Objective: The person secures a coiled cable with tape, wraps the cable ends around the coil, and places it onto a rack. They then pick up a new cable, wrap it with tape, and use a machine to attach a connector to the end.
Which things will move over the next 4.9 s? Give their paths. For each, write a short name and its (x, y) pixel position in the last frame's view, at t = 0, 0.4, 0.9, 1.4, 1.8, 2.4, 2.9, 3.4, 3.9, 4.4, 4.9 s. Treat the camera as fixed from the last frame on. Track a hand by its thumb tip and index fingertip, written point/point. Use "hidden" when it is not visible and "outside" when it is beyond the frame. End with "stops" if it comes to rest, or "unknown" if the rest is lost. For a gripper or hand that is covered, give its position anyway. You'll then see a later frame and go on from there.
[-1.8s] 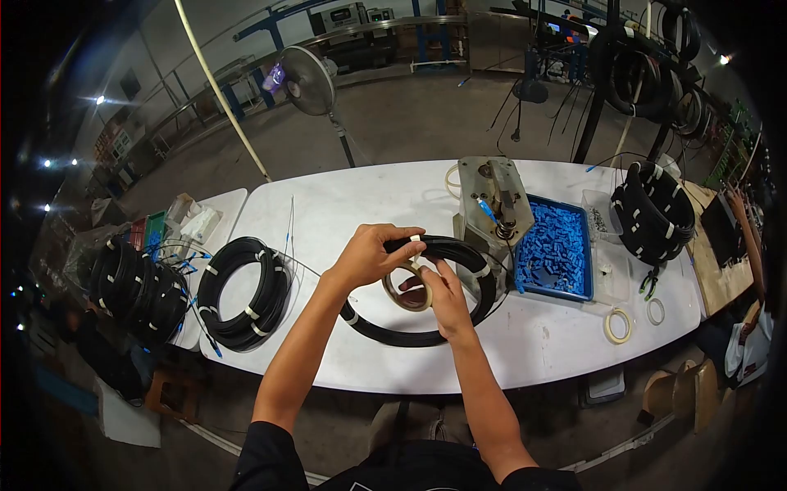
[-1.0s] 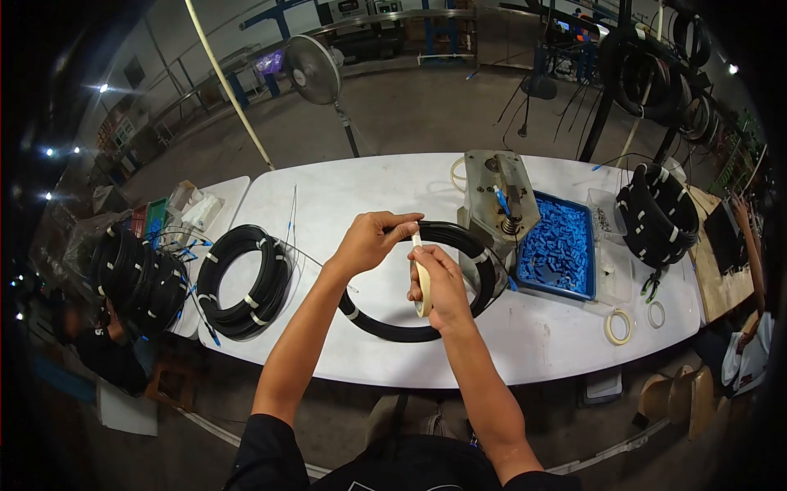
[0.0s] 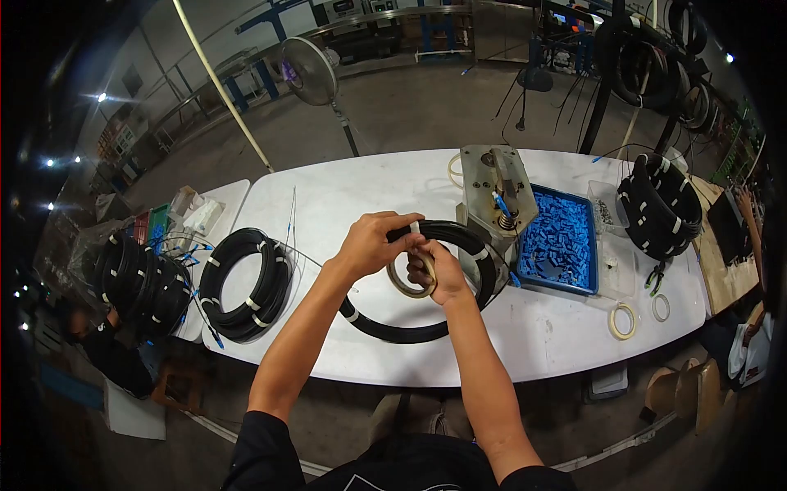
black cable coil with blue connectors: (416, 281) (423, 287) (418, 289) (422, 304) (422, 297) (427, 294) (435, 293) (435, 295) (436, 294) stops
roll of masking tape: (412, 273) (403, 289) (431, 293) stops
left hand: (421, 240)/(420, 220) (432, 251)/(436, 228) (425, 258)/(427, 233) (358, 273)/(360, 261) (354, 251)/(369, 249) (345, 233)/(362, 238) (351, 224)/(366, 232) (357, 234)/(369, 242) (344, 229)/(357, 238) (348, 231)/(360, 239) (360, 229)/(373, 237)
right hand: (422, 241)/(420, 251) (395, 289)/(393, 282) (409, 302)/(404, 291) (471, 317)/(492, 302) (480, 287)/(489, 275) (485, 280)/(494, 273) (493, 271)/(501, 266) (497, 252)/(495, 239) (511, 240)/(506, 239) (512, 241)/(508, 238) (487, 233)/(489, 223)

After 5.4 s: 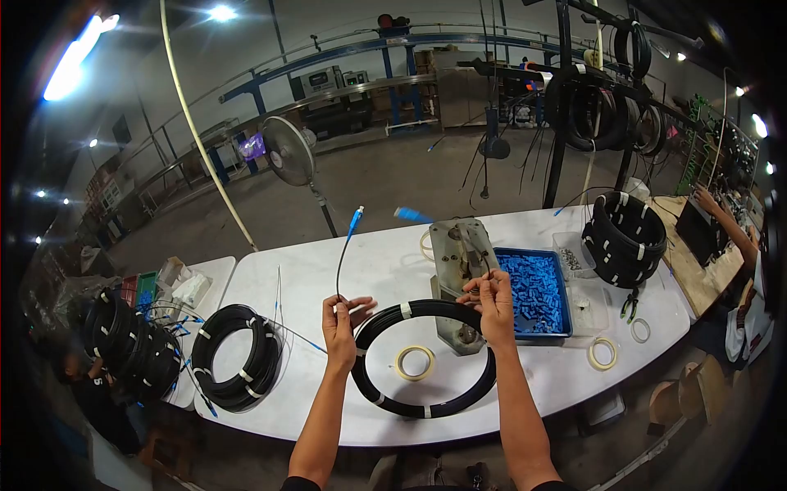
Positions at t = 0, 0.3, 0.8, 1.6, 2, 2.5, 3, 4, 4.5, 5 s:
black cable coil with blue connectors: (423, 358) (424, 358) (422, 358) (417, 362) (419, 363) (416, 367) (429, 363) (441, 374) (569, 382) (617, 276)
left hand: (343, 303)/(353, 302) (359, 294)/(366, 294) (354, 294)/(361, 291) (395, 330)/(385, 308) (377, 361)/(371, 348) (371, 361)/(366, 361) (375, 361)/(375, 353) (387, 379)/(379, 370) (525, 369)/(528, 334) (581, 246)/(577, 242)
right hand: (487, 280)/(483, 278) (486, 281)/(482, 277) (483, 280)/(480, 277) (443, 318)/(453, 287) (463, 333)/(472, 310) (464, 336)/(473, 328) (480, 340)/(487, 339) (503, 362)/(506, 364) (616, 406)/(615, 397) (659, 303)/(657, 298)

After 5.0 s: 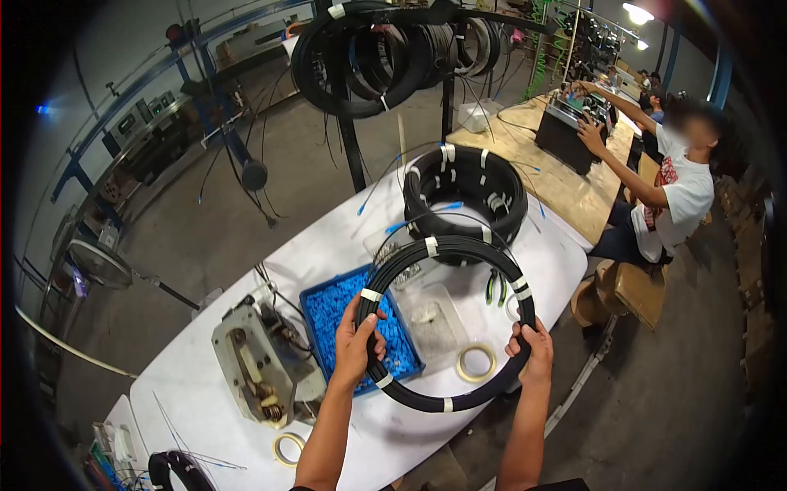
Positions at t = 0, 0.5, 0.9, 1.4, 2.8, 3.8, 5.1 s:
black cable coil with blue connectors: (445, 324) (467, 186) (463, 197) (464, 193) hidden hidden (465, 191)
black cable coil with thin ends: (178, 475) (178, 475) (178, 475) (178, 475) (195, 489) (226, 481) (268, 474)
left hand: (372, 314)/(370, 297) (414, 150)/(411, 152) (416, 181)/(402, 174) (418, 212)/(409, 214) outside outside outside
right hand: (526, 328)/(522, 315) (532, 171)/(529, 167) (512, 187)/(522, 173) (512, 215)/(527, 205) (167, 474)/(169, 453) (213, 458)/(192, 439) (252, 445)/(241, 424)

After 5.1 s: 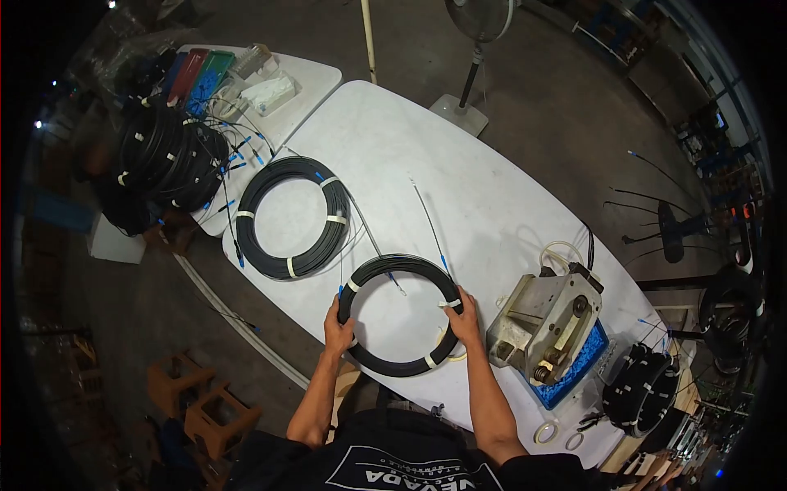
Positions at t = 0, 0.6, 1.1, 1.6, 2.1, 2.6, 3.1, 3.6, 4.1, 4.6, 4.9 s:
roll of masking tape: (453, 345) (453, 345) (453, 345) (453, 345) (477, 387) (497, 414) (547, 434) stops
black cable coil with thin ends: (400, 315) (383, 319) (410, 341) (427, 335) (425, 333) stops
left hand: (352, 318)/(336, 294) (332, 302)/(336, 266) (374, 312)/(386, 284) (382, 313)/(378, 283) (470, 389)/(466, 377) (503, 413)/(503, 401) (543, 436)/(553, 424) (541, 435)/(554, 424) (501, 401)/(504, 394) (379, 345)/(368, 328) (386, 324)/(369, 305)
right hand: (445, 308)/(459, 285) (423, 333)/(439, 318) (446, 365)/(458, 356) (471, 346)/(492, 334) (493, 387)/(498, 382) (510, 427)/(515, 419) (547, 447)/(551, 445) (550, 447)/(554, 446) (531, 420)/(533, 418) (461, 345)/(484, 345) (461, 347)/(486, 338)

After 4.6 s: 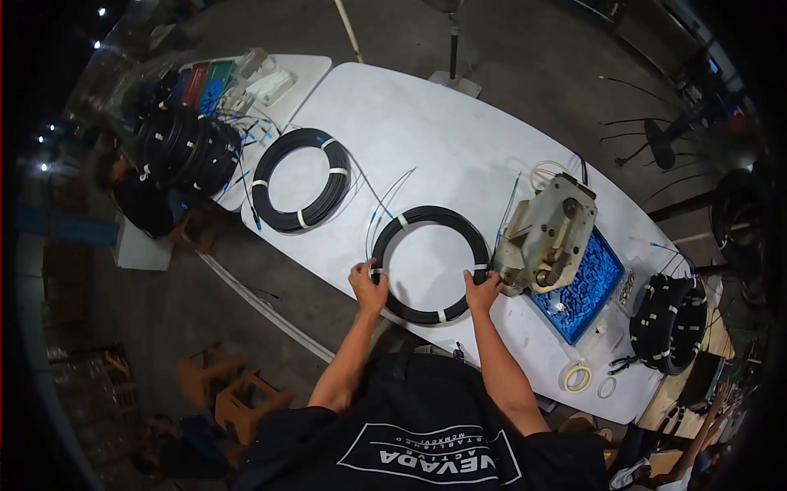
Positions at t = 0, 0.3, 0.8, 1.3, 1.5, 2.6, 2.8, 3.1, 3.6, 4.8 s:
black cable coil with thin ends: (430, 265) (430, 265) (427, 271) (425, 282) (429, 281) (442, 292) (443, 294) (435, 294) (421, 291) (445, 298)
left hand: (383, 275)/(371, 259) (390, 257)/(374, 244) (382, 259)/(377, 236) (385, 266)/(381, 241) (386, 262)/(387, 236) (410, 231)/(412, 226) (432, 252)/(435, 235) (434, 234)/(436, 229) (446, 233)/(448, 231) (486, 259)/(495, 259)
right hand: (466, 273)/(489, 273) (468, 279)/(492, 268) (468, 288)/(489, 272) (466, 299)/(485, 277) (469, 298)/(489, 276) (486, 314)/(504, 293) (485, 315)/(505, 294) (473, 323)/(493, 306) (462, 306)/(494, 305) (486, 303)/(504, 296)

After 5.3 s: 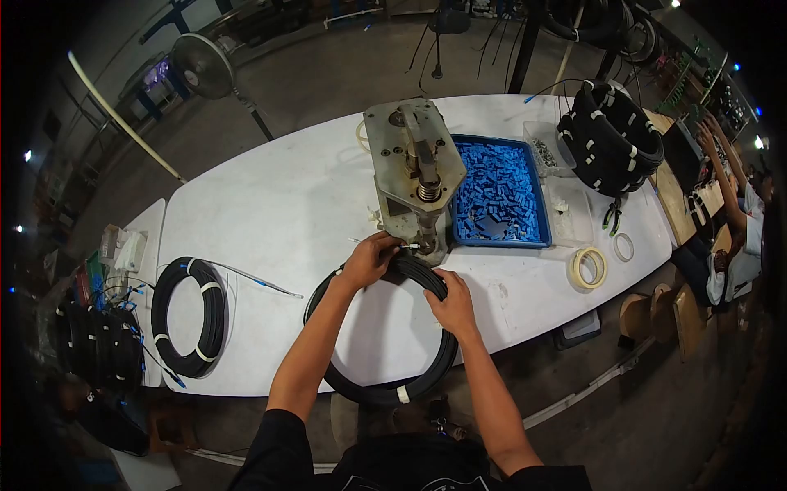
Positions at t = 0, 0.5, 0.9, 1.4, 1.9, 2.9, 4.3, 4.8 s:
left hand: (395, 250)/(402, 245) (396, 262)/(410, 253) (407, 259)/(419, 250) (411, 255)/(420, 250) (416, 257)/(418, 250) (415, 251)/(410, 243) stops
right hand: (427, 292)/(436, 270) (421, 266)/(424, 261) (434, 267)/(436, 269) (442, 276)/(440, 271) (435, 252)/(433, 252) (437, 240)/(434, 240) stops

